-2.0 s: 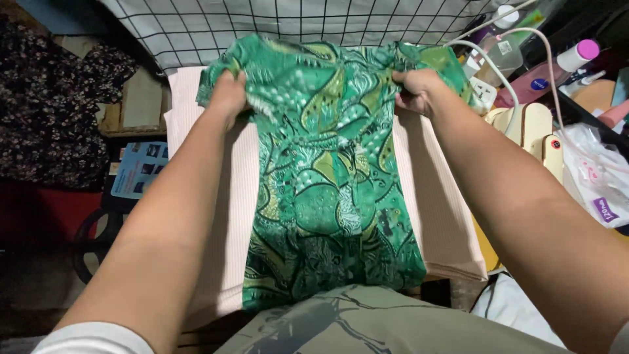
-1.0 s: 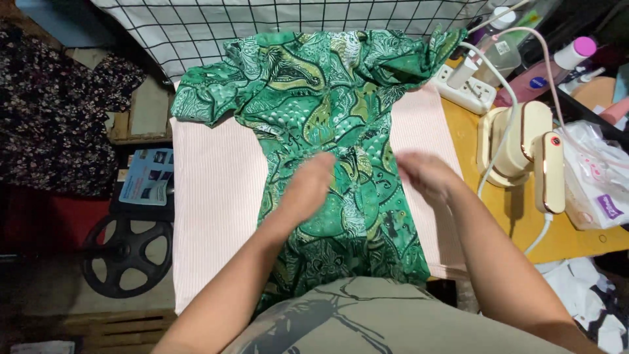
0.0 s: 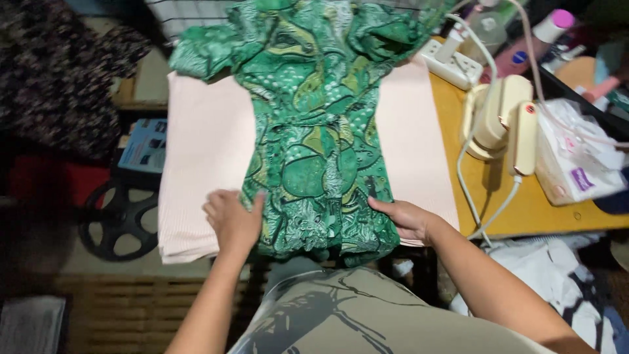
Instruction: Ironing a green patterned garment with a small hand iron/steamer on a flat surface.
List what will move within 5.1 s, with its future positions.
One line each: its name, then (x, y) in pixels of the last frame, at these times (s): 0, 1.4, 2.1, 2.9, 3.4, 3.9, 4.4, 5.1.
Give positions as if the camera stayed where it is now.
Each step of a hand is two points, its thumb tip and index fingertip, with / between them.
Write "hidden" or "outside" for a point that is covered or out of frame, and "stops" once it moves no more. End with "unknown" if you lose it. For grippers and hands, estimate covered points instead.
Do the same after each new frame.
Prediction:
green patterned dress: (314, 133) (327, 135) (339, 126) (347, 124) (348, 125) (341, 118) (347, 117) (347, 117)
cream hand iron: (509, 123) (509, 123) (509, 123) (509, 123) (509, 123) (534, 121) (516, 138) (401, 143)
left hand: (258, 193)/(229, 189) (263, 143)/(275, 150) (287, 67)/(286, 62) (351, 145)/(347, 118) (353, 147)/(336, 108) (389, 151)/(390, 137) (382, 149)/(386, 126) (320, 147)/(309, 123)
right hand: (371, 202)/(360, 214) (404, 126)/(391, 134) (394, 69)/(399, 66) (423, 143)/(415, 129) (527, 75)/(522, 52) (523, 147)/(541, 145) (504, 189)/(522, 179) (402, 183)/(427, 148)

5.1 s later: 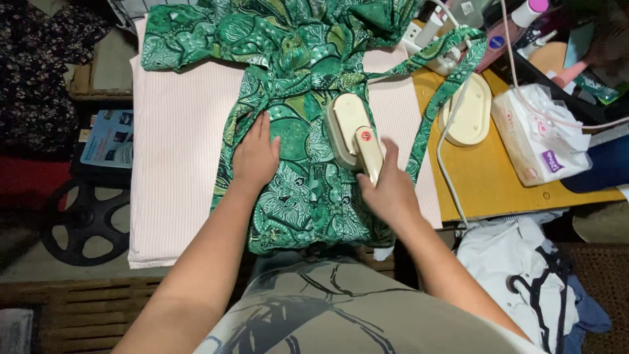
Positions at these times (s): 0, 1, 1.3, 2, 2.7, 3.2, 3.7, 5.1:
green patterned dress: (305, 108) (298, 109) (303, 99) (288, 100) (279, 107) (280, 110) (282, 114) (286, 115)
cream hand iron: (356, 136) (325, 104) (309, 151) (256, 142) (241, 130) (246, 92) (246, 142) (240, 181)
left hand: (277, 139)/(263, 113) (280, 148)/(254, 88) (251, 131)/(246, 94) (203, 158)/(199, 147) (233, 146)/(179, 125) (204, 154)/(175, 134) (189, 150)/(169, 137) (176, 190)/(174, 187)
right hand: (362, 177)/(387, 139) (335, 135)/(345, 89) (335, 177)/(337, 128) (292, 176)/(278, 127) (275, 162)/(265, 114) (275, 124)/(265, 71) (285, 168)/(267, 121) (281, 196)/(254, 153)

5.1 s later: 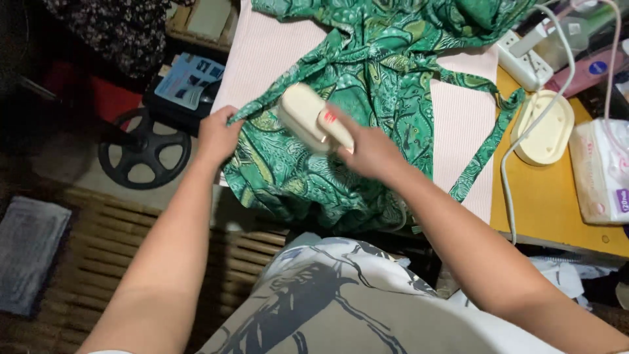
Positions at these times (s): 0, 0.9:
cream hand iron: (314, 119) (354, 98)
left hand: (242, 120)/(240, 116) (281, 109)/(265, 100)
right hand: (340, 151)/(330, 103) (358, 129)/(374, 84)

